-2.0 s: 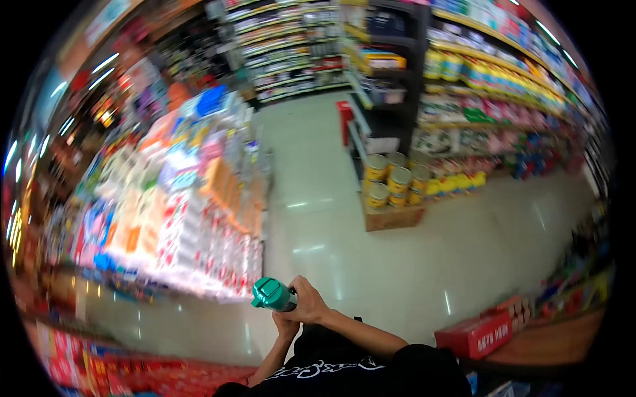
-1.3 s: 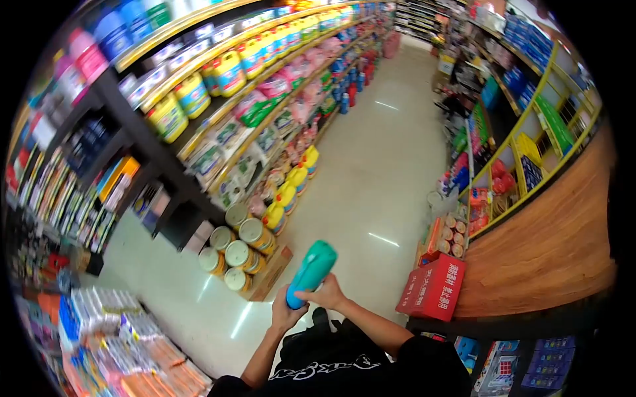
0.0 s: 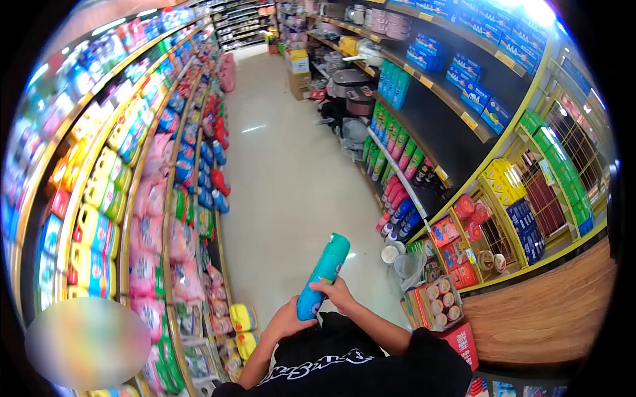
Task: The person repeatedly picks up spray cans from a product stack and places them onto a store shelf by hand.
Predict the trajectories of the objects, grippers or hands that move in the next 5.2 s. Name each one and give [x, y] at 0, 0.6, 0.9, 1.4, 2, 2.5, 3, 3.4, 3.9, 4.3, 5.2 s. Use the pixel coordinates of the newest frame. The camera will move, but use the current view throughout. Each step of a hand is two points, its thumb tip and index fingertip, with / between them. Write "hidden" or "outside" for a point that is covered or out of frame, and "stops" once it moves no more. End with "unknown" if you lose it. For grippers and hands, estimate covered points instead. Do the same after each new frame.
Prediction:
teal and blue spray can: [323, 276] [335, 170] [333, 134] [356, 109] [380, 95] [394, 100] [406, 97] [406, 97] [406, 98] [406, 100] hidden
left hand: [315, 322]/[301, 301] [320, 199]/[312, 188] [326, 155]/[318, 148] [339, 120]/[341, 116] [375, 97]/[375, 97] [383, 103]/[383, 104] [391, 105]/[398, 105] [397, 109]/[403, 107] [394, 111]/[402, 109] [386, 133]/[390, 137] [380, 228]/[379, 234]
right hand: [312, 285]/[314, 280] [326, 169]/[328, 172] [324, 135]/[331, 134] [347, 104]/[353, 108] [372, 95]/[380, 95] [389, 100]/[401, 99] [399, 94]/[407, 98] [404, 94]/[410, 99] [401, 96]/[412, 101] [394, 112]/[403, 120] [411, 220]/[401, 242]

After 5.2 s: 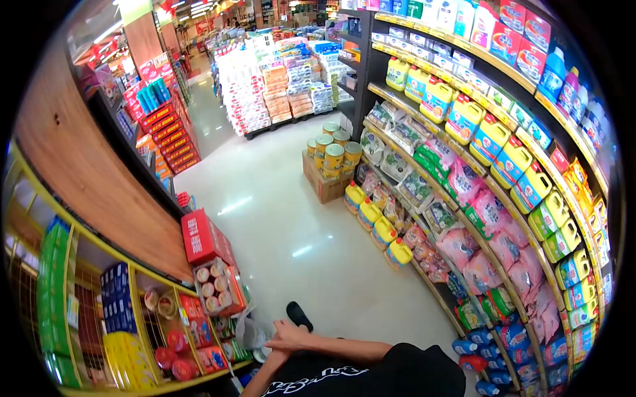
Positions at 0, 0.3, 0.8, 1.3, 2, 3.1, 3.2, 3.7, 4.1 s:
teal and blue spray can: hidden hidden hidden [153, 93] [153, 93] [150, 91] [150, 91] [155, 88] [181, 86]
left hand: [298, 345]/[297, 340] [268, 285]/[269, 283] [244, 186]/[247, 185] [220, 142]/[218, 137] [190, 119]/[192, 117] [156, 101]/[149, 100] [156, 99]/[150, 100] [160, 97]/[154, 96] [185, 94]/[187, 95]
right hand: [266, 343]/[275, 323] [237, 271]/[252, 270] [227, 168]/[235, 170] [202, 135]/[207, 139] [181, 112]/[185, 116] [152, 98]/[157, 96] [151, 99]/[155, 95] [154, 95]/[158, 92] [180, 93]/[186, 90]

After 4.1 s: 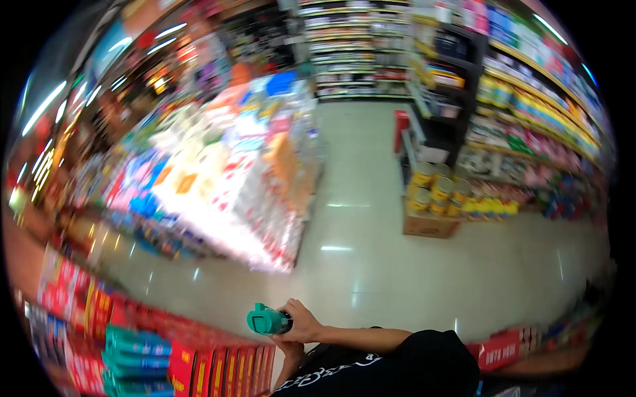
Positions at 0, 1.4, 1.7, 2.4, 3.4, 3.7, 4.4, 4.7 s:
teal and blue spray can: [270, 321] [552, 197] [569, 194] [602, 224] hidden hidden hidden hidden
left hand: [292, 322]/[277, 316] [536, 209]/[537, 202] [557, 205]/[559, 197] [591, 228]/[595, 228] unknown
right hand: [277, 336]/[278, 312] [540, 202]/[542, 208] [558, 197]/[559, 204] [594, 223]/[594, 231] unknown

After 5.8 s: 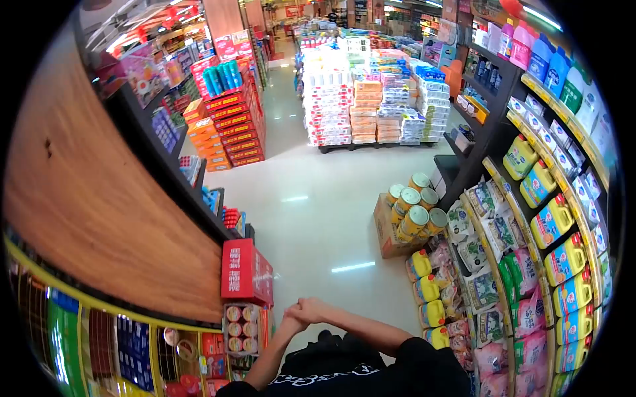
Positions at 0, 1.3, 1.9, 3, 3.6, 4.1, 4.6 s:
teal and blue spray can: hidden [215, 81] [215, 81] [215, 82] [259, 87] [300, 99] [336, 123]
left hand: [310, 316]/[309, 310] [254, 131]/[258, 131] [237, 103]/[238, 104] [220, 87]/[214, 86] [254, 98]/[260, 96] [288, 106]/[298, 107] [325, 118]/[340, 127]
right hand: [285, 312]/[300, 308] [246, 120]/[249, 126] [234, 93]/[236, 97] [212, 76]/[216, 71] [249, 75]/[258, 73] [294, 81]/[305, 84] [332, 102]/[340, 112]

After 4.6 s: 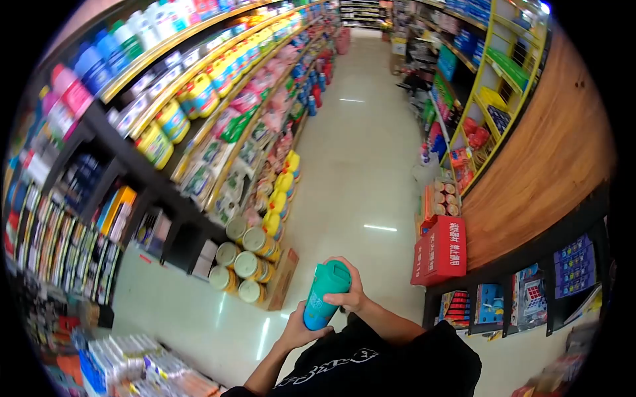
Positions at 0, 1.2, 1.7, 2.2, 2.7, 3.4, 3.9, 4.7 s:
teal and blue spray can: [325, 295] [363, 86] [394, 71] [414, 69] [438, 70] [452, 72] [452, 71] [453, 67]
left hand: [332, 328]/[314, 303] [356, 86]/[361, 90] [392, 71]/[393, 73] [407, 70]/[409, 71] [438, 68]/[440, 73] [453, 77]/[456, 80] [445, 73]/[446, 76] [434, 72]/[435, 73]
right hand: [326, 298]/[323, 267] [363, 76]/[364, 80] [392, 63]/[394, 67] [407, 60]/[415, 67] [433, 64]/[438, 67] [448, 67]/[455, 70] stops

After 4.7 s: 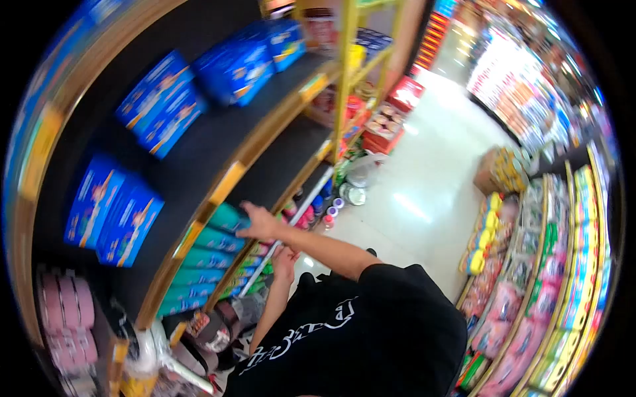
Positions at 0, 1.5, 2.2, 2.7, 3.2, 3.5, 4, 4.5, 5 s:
left hand: [290, 248]/[288, 244] [501, 128]/[503, 123] [513, 96]/[510, 93] [524, 101]/[523, 100] [544, 126]/[539, 123] [548, 130]/[544, 125] [545, 122]/[540, 117] [514, 77]/[509, 72] [491, 51]/[487, 43]
right hand: [239, 234]/[244, 204] [498, 114]/[495, 121] [507, 84]/[504, 88] [519, 91]/[514, 93] [541, 114]/[537, 118] [544, 117]/[541, 122] [541, 111]/[537, 115] [510, 65]/[503, 66] [479, 53]/[473, 52]

